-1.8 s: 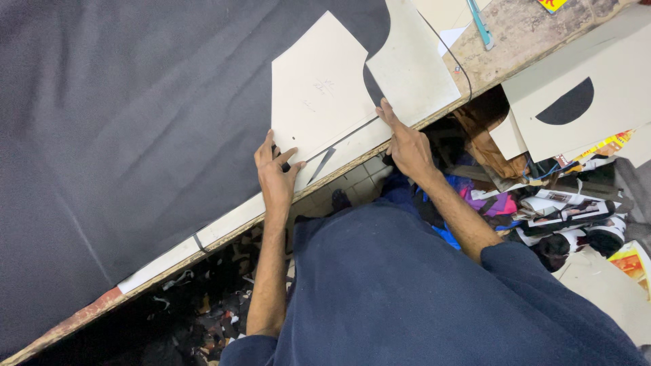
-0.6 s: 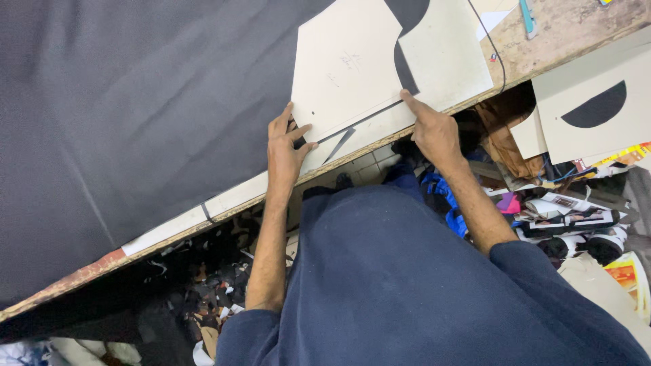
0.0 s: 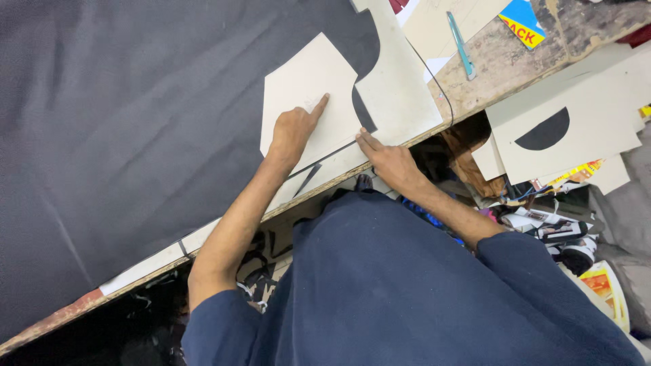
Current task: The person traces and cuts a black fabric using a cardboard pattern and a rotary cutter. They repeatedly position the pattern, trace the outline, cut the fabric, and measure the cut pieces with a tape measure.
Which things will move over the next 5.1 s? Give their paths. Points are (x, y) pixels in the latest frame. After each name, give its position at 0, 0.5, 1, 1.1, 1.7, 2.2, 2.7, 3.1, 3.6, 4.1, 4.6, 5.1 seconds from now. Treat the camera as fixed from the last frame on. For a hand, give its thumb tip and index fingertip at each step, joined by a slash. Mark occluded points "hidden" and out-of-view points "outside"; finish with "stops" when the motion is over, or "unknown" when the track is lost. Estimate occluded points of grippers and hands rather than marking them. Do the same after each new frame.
cream cardboard pattern: (308, 100) (310, 109) (311, 110) (311, 110) (311, 114) (315, 114) (313, 112) (312, 110) (308, 111) (311, 116) (308, 114) (308, 112)
teal cutter knife: (461, 45) (461, 45) (450, 35) (450, 28) (354, 107) (354, 113) (364, 126) (374, 123) (312, 57) (297, 55) (354, 9) (323, 41)
left hand: (298, 126)/(322, 96) (296, 144)/(348, 87) (294, 146)/(348, 89) (295, 145)/(349, 88) (319, 150)/(353, 97) (318, 148)/(358, 83) (317, 148)/(357, 85) (313, 145)/(352, 80) (323, 119)/(344, 81) (329, 129)/(343, 89) (312, 126)/(345, 79) (303, 116)/(341, 72)
right hand: (380, 156)/(360, 134) (408, 90)/(399, 78) (446, 42)/(453, 34) (450, 35)/(457, 28) (356, 94)/(364, 81) (352, 108)/(361, 95) (362, 131)/(362, 118) (381, 138)/(376, 127) (326, 58)/(314, 49) (284, 74)/(278, 74) (345, 27)/(334, 29) (365, 82)/(357, 68)

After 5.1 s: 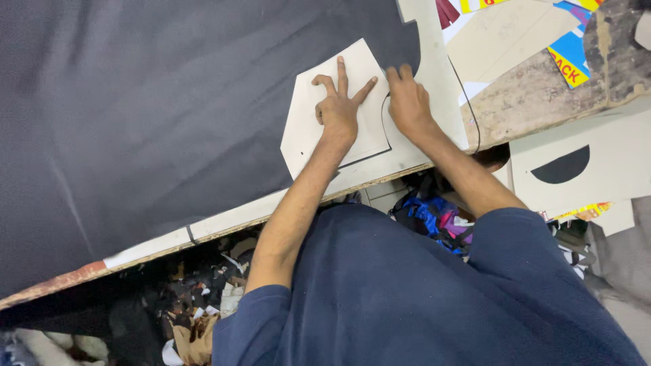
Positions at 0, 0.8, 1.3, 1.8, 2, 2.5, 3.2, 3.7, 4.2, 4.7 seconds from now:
cream cardboard pattern: (334, 112) (356, 107) (365, 119) (364, 130) (364, 134) (356, 116) (340, 106) (334, 92) (243, 17) (255, 15)
teal cutter knife: (366, 45) (309, 90) (307, 136) (305, 180) (326, 211) (349, 170) (407, 156) (388, 132) (373, 118) outside
black fabric panel: hidden hidden hidden hidden hidden hidden hidden (340, 145) (331, 108) outside
left hand: (328, 116)/(375, 77) (309, 81)/(341, 59) (351, 115)/(385, 82) unknown
right hand: (397, 92)/(392, 76) (310, 87)/(320, 75) (299, 141)/(303, 130) (304, 188)/(305, 176) (325, 221)/(316, 205) (322, 189)/(315, 183) (388, 149)/(399, 126) (374, 136)/(391, 127) (358, 116)/(363, 112) outside

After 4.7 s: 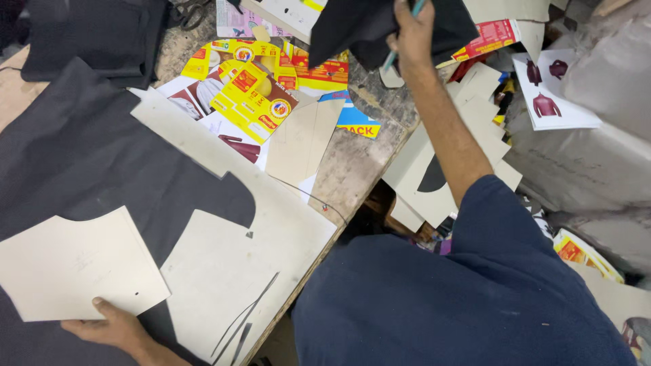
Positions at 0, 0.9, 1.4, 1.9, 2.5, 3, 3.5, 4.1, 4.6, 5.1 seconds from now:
cream cardboard pattern: (81, 266) (83, 269) (158, 228) (189, 100) stops
teal cutter knife: (404, 33) (407, 114) (298, 189) (252, 135) (224, 154) (260, 190) (270, 224) (266, 259) (246, 260) (271, 147)
large black fabric sheet: (92, 178) (92, 178) (92, 178) outside outside outside outside outside (31, 358) outside
black fabric panel: (381, 28) (361, 53) stops
left hand: (95, 298)/(73, 301) (85, 290)/(58, 292) (208, 238)/(194, 239) outside outside outside outside (183, 220)/(149, 197) (134, 158)/(101, 138) (148, 220)/(124, 205)
right hand: outside (395, 84)/(394, 84) (272, 195)/(264, 184) (238, 147)/(244, 135) (214, 169)/(227, 156) (233, 197)/(245, 201) (264, 233)/(278, 230) (251, 269)/(229, 254) (241, 271)/(220, 244) (256, 155)/(258, 143)

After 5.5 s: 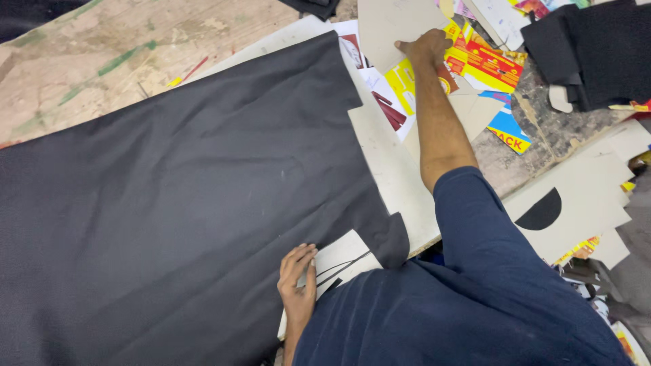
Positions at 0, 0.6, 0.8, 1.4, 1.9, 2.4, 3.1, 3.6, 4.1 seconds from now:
cream cardboard pattern: (397, 25) (331, 150) (307, 196) (307, 204) (309, 201) (310, 199) (310, 195) (310, 195) (310, 190)
teal cutter knife: (383, 129) (339, 137) (322, 140) (347, 204) (355, 206) (354, 206) (357, 209) (355, 210) (427, 136)
left hand: (311, 260)/(315, 249) (269, 273)/(262, 261) (273, 263)/(256, 251) (301, 260)/(281, 235) (281, 254)/(271, 228) (279, 251)/(271, 224) (281, 248)/(269, 224) (280, 249)/(268, 224) (337, 239)/(331, 223)

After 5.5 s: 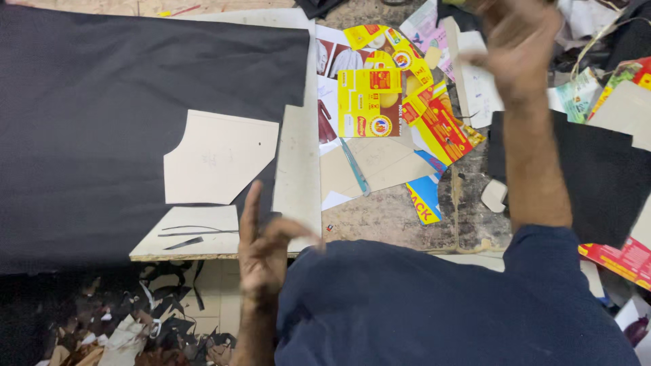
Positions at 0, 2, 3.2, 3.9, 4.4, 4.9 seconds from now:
yellow tape measure: hidden (339, 167) (319, 70) (317, 150) (307, 147) (298, 143)
left hand: (233, 280)/(254, 181) (230, 352)/(234, 285) (221, 201)/(238, 184) (196, 127)/(201, 128) (220, 149)/(208, 136) (226, 155)/(215, 142)

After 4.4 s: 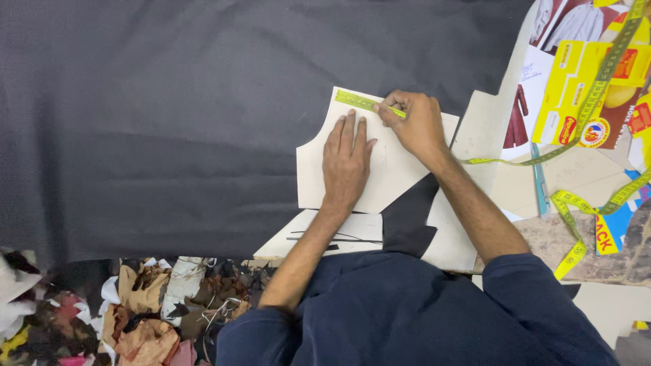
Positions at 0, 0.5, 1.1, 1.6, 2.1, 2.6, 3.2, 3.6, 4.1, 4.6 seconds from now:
yellow tape measure: (514, 163) (506, 157) (502, 156) (496, 151) (500, 154) (500, 155) (526, 166) (531, 165) (520, 166) (518, 165)
left hand: (369, 138)/(358, 120) (371, 144)/(360, 125) (371, 144)/(362, 126) (370, 143)/(360, 125) (370, 143)/(359, 126) (368, 141)/(359, 126) (365, 139)/(356, 126) (361, 141)/(353, 128) (357, 141)/(348, 129) (356, 140)/(348, 129)
right hand: (378, 107)/(382, 108) (387, 110)/(380, 99) (378, 107)/(381, 115) (373, 106)/(378, 113) (375, 108)/(381, 115) (375, 108)/(379, 110) (452, 125)/(455, 130) (455, 132)/(459, 126) (451, 129)/(456, 127) (448, 130)/(454, 128)

